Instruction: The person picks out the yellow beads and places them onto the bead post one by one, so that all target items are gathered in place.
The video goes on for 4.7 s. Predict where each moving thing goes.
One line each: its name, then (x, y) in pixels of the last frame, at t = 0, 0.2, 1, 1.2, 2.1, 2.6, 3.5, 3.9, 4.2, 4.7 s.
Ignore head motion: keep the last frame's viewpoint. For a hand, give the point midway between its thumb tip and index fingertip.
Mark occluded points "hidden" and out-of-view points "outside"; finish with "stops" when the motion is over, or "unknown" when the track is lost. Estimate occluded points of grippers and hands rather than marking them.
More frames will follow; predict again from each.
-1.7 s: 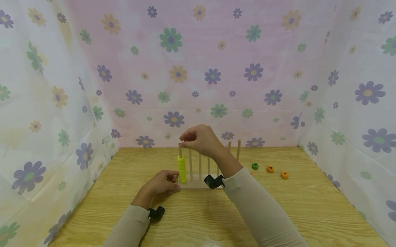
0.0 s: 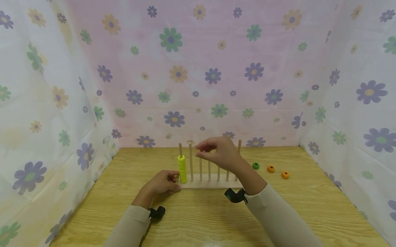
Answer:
right hand: (199, 153) (204, 158) (220, 170) (227, 172) (256, 184) (269, 189) (273, 197) stops

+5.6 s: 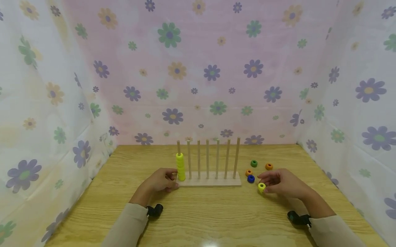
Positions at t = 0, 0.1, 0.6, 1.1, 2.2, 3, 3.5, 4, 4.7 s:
yellow bead: (262, 187) (260, 186) (254, 176) (245, 169) (224, 156) (211, 146) (203, 140) (194, 138) (184, 137)
right hand: (266, 185) (265, 183) (259, 176) (249, 169) (228, 158) (214, 148) (205, 142) (197, 140) (187, 139)

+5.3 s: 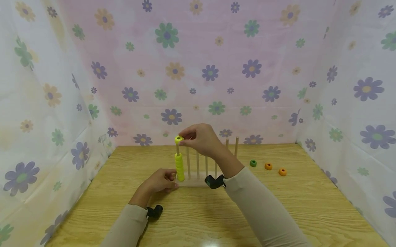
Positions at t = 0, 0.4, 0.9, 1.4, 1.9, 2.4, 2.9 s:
yellow bead: (179, 140) (177, 140) (177, 139) (177, 140) (176, 140) (176, 141) (177, 152)

